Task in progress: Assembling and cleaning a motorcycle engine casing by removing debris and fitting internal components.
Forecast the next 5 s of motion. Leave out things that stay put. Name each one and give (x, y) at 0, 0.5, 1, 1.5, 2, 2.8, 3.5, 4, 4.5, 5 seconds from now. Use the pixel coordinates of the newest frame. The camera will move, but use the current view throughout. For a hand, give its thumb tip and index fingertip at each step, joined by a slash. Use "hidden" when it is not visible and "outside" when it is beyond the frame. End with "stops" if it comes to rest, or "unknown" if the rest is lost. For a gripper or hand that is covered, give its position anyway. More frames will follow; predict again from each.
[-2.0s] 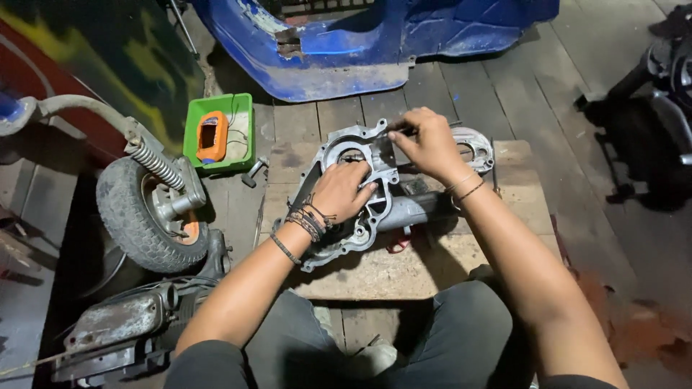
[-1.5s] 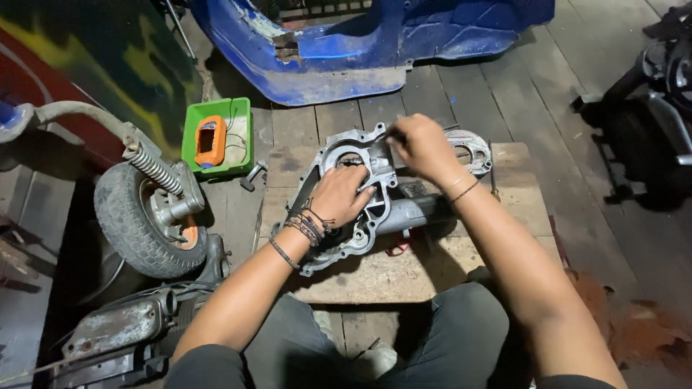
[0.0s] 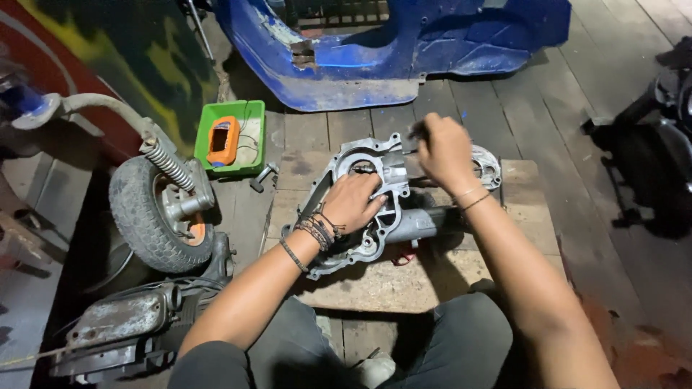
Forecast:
small dark metal scraper tool: (417, 132) (409, 140) (409, 138) (425, 129) (400, 145) (420, 133) (416, 136) (404, 144) (410, 159) (401, 166)
right hand: (416, 142)/(421, 133) (411, 150)/(414, 143) (415, 150)/(417, 139) (422, 139)/(424, 132) (405, 156)/(410, 144) (418, 146)/(424, 136) (417, 148)/(420, 138) (406, 151)/(412, 142) (410, 163)/(409, 159) (409, 179)/(410, 168)

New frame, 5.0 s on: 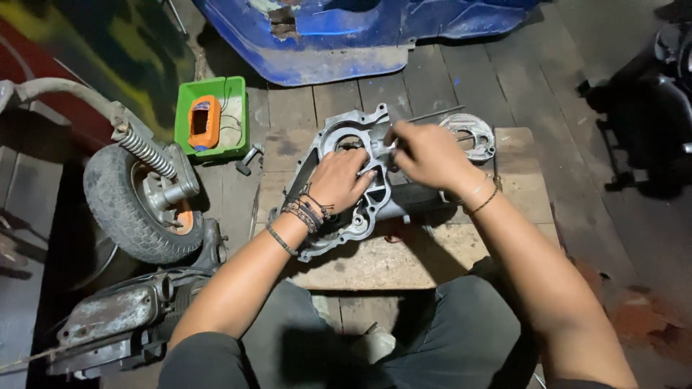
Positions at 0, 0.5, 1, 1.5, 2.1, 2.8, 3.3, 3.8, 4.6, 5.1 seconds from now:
small dark metal scraper tool: (390, 138) (411, 129) (398, 137) (405, 127) (407, 134) (398, 135) (397, 129) (395, 130) (395, 129) (408, 125)
right hand: (399, 152)/(399, 141) (413, 144)/(412, 134) (403, 147)/(405, 141) (406, 141)/(408, 132) (409, 144)/(411, 135) (404, 144)/(401, 130) (389, 134)/(395, 122) (389, 133)/(392, 129) (394, 135)/(404, 134) (405, 137)/(414, 132)

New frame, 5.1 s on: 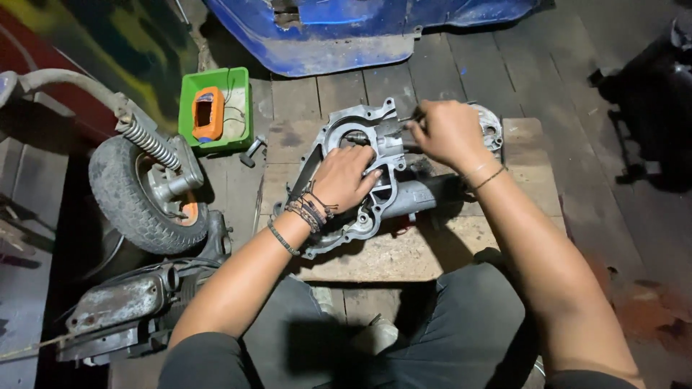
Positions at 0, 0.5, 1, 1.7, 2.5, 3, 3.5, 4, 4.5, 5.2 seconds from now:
small dark metal scraper tool: (415, 117) (416, 123) (423, 122) (396, 129) (392, 129) (415, 106) (396, 133) (395, 127) stops
right hand: (412, 129)/(421, 124) (410, 131)/(421, 127) (411, 135)/(425, 131) (386, 135)/(410, 137) (399, 127)/(409, 123) (407, 114)/(420, 116) (395, 135)/(408, 136) (398, 134)/(408, 133) (396, 136)/(406, 135) (395, 137)/(402, 128)

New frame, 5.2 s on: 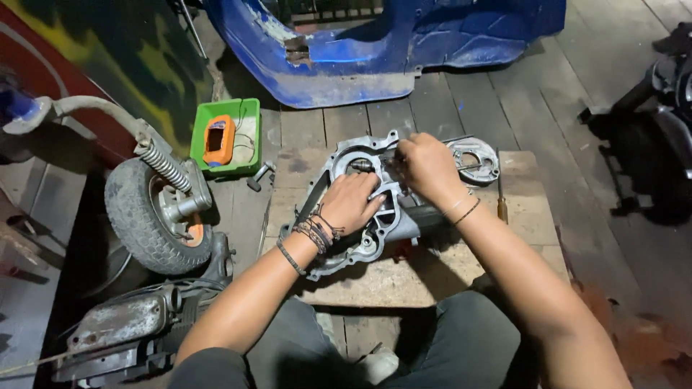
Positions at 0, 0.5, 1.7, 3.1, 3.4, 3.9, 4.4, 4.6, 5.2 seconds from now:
small dark metal scraper tool: (399, 155) (399, 162) (399, 154) (402, 158) (404, 158) (412, 144) (425, 135) (416, 141) (425, 135)
right hand: (397, 166)/(404, 157) (397, 172)/(403, 169) (397, 165)/(404, 160) (402, 168)/(409, 162) (405, 165)/(414, 160) (414, 149)/(422, 145) (416, 144)/(426, 143) (408, 150)/(418, 148) (412, 144)/(425, 141)

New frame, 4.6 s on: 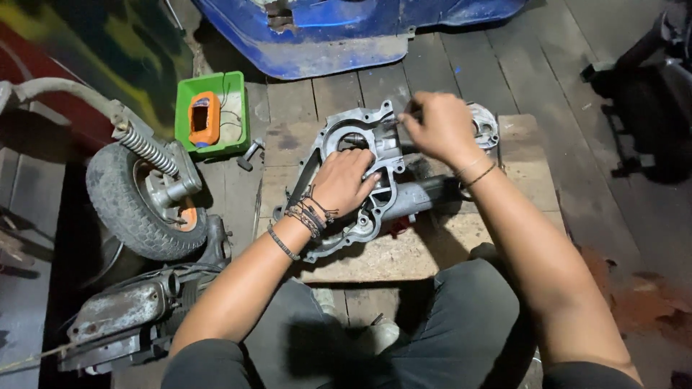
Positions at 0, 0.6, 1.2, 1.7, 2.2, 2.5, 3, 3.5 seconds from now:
small dark metal scraper tool: (411, 110) (421, 103) (414, 100) (430, 92) (411, 106) (416, 101) (421, 97) (426, 92)
right hand: (402, 120)/(413, 117) (407, 113)/(420, 109) (407, 108)/(420, 102) (428, 100)/(441, 95) (408, 111)/(422, 107) (408, 111)/(425, 105) (411, 107)/(426, 103) (424, 98)/(438, 95)

